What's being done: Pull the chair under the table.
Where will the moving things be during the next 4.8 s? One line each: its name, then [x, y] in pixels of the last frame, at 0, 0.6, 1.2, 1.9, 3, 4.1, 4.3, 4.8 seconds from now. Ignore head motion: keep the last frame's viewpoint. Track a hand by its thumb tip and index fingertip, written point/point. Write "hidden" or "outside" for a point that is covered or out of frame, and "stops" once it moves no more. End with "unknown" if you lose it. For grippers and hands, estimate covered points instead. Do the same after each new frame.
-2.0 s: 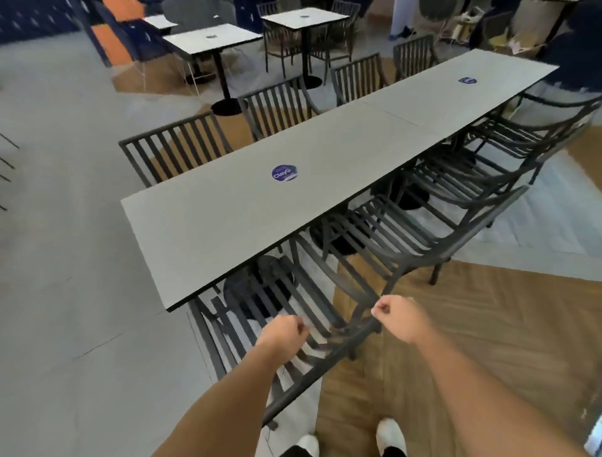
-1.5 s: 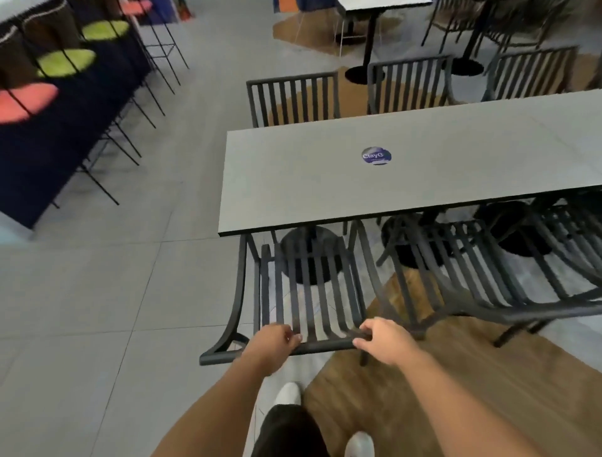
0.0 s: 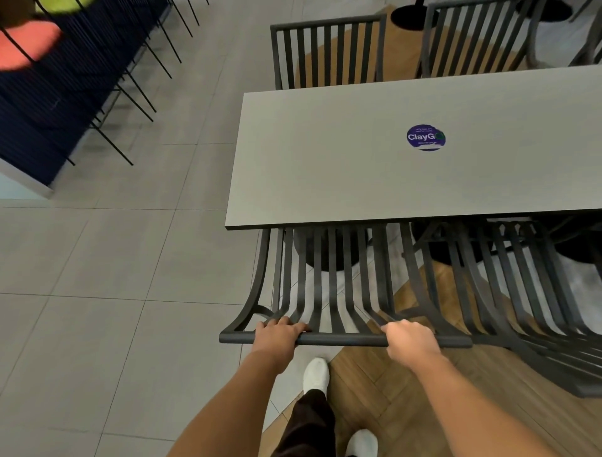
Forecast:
dark gray slatted armchair: [522, 292] [522, 292] [522, 292] [522, 292] [537, 303] [542, 300] [545, 297] [547, 284]
left hand: [289, 342]/[308, 321] [293, 346]/[311, 323] [346, 323]/[334, 309] [580, 355]/[561, 364] outside outside outside outside
right hand: [394, 338]/[386, 327] [398, 339]/[389, 329] [378, 333]/[392, 319] outside outside outside outside outside

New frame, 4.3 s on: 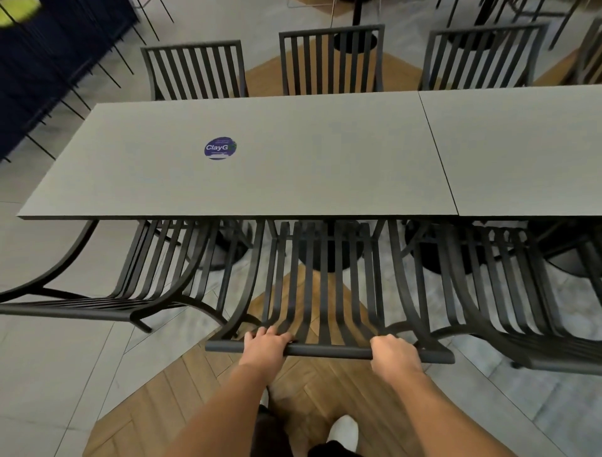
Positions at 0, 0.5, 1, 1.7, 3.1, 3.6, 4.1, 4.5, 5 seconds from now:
dark gray slatted armchair: [326, 297] [330, 285] [332, 284] [332, 278] [364, 274] stops
dark gray slatted armchair: [508, 292] [508, 292] [508, 292] [508, 292] [508, 292] [493, 301] [498, 308] [509, 309] [512, 291]
left hand: [284, 350]/[295, 332] [292, 324]/[303, 307] [295, 320]/[305, 303] [356, 296]/[347, 293] outside outside outside outside outside
right hand: [380, 351]/[376, 349] [389, 323]/[383, 323] [388, 320]/[383, 316] [406, 300]/[413, 300] outside outside outside outside outside

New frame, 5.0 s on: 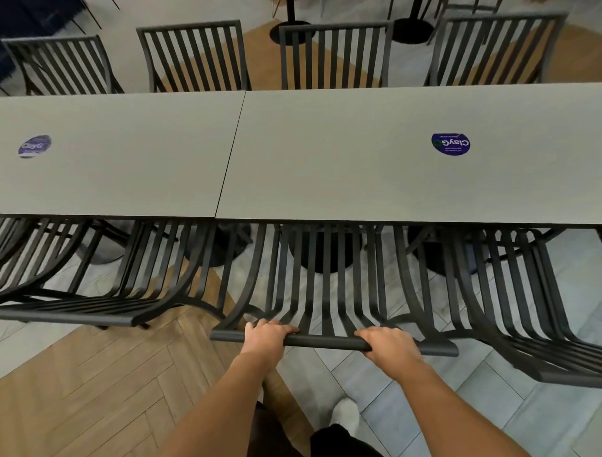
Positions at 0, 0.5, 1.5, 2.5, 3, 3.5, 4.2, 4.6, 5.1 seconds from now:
dark gray slatted armchair: [326, 290] [327, 290] [336, 283] stops
dark gray slatted armchair: [522, 297] [522, 297] [522, 297] [522, 297] [522, 297] [527, 305] [553, 308] [572, 300] [593, 299]
left hand: [283, 343]/[299, 323] [283, 340]/[299, 320] [397, 314]/[387, 320] outside outside outside outside outside outside
right hand: [361, 345]/[356, 333] [363, 342]/[354, 328] [477, 342]/[476, 348] outside outside outside outside outside outside

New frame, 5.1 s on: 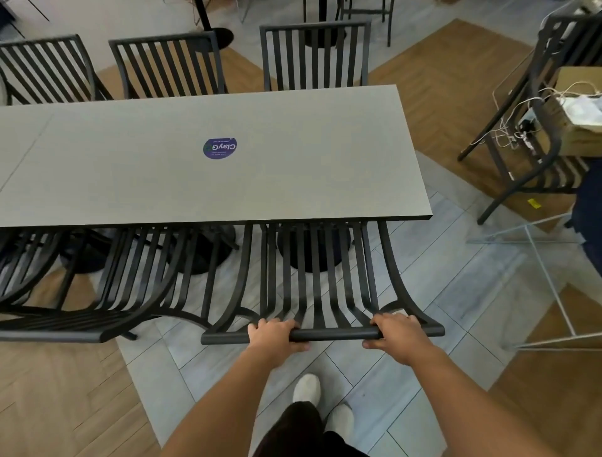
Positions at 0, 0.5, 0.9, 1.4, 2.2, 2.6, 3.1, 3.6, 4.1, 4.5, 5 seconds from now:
left hand: [311, 343]/[300, 329] [347, 282]/[342, 282] [426, 232]/[424, 243] [455, 173]/[449, 185] [428, 55]/[422, 69] [422, 23]/[422, 35] [394, 3]/[395, 13] outside outside/[326, 0] outside/[337, 1] [331, 8]/[332, 16]
right hand: [361, 342]/[371, 326] [399, 270]/[407, 271] [471, 234]/[475, 237] [490, 175]/[491, 178] [465, 58]/[470, 61] [453, 23]/[461, 21] outside outside outside outside outside/[300, 1]

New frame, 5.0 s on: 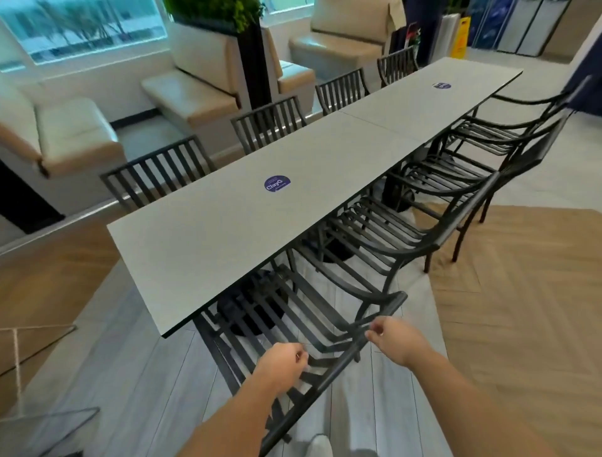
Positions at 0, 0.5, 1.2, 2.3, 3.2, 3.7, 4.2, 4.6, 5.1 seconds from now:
dark gray slatted armchair: [296, 335] [296, 335] [298, 332] [290, 316] [284, 314] stops
dark gray slatted armchair: [395, 231] [395, 231] [395, 231] [395, 231] [395, 231] [395, 231] [395, 231] [410, 222] [408, 221]
left hand: [304, 351]/[304, 359] [308, 367]/[306, 384] [296, 402]/[296, 387] [284, 361]/[281, 350] [364, 254]/[360, 260] [444, 222]/[437, 224] [437, 201]/[430, 203] [442, 200]/[435, 205] [470, 211]/[453, 215]
right hand: [367, 332]/[370, 333] [363, 337]/[363, 327] [360, 338]/[358, 332] [341, 310]/[336, 304] [401, 245]/[402, 248] [483, 211]/[481, 212] [468, 192]/[465, 191] [468, 194]/[464, 196] [482, 198]/[470, 198]

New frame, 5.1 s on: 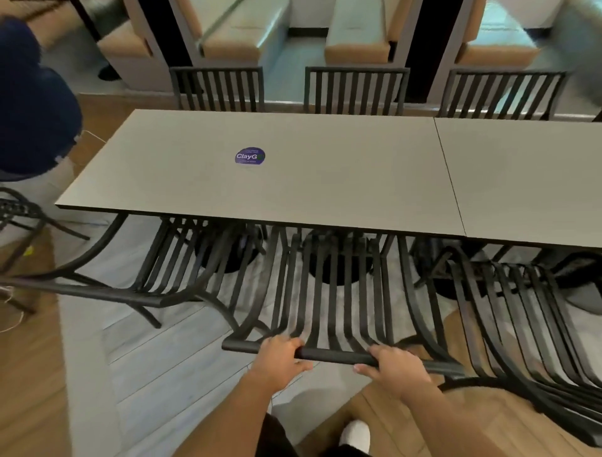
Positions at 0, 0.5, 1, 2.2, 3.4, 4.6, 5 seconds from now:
dark gray slatted armchair: [334, 302] [337, 305] [341, 290] [343, 280] stops
left hand: [312, 359]/[305, 342] [298, 351]/[311, 338] [309, 320]/[320, 311] [392, 300]/[384, 306] outside outside outside
right hand: [353, 364]/[365, 350] [356, 363]/[370, 355] [365, 330]/[375, 320] [473, 324]/[474, 335] outside outside outside

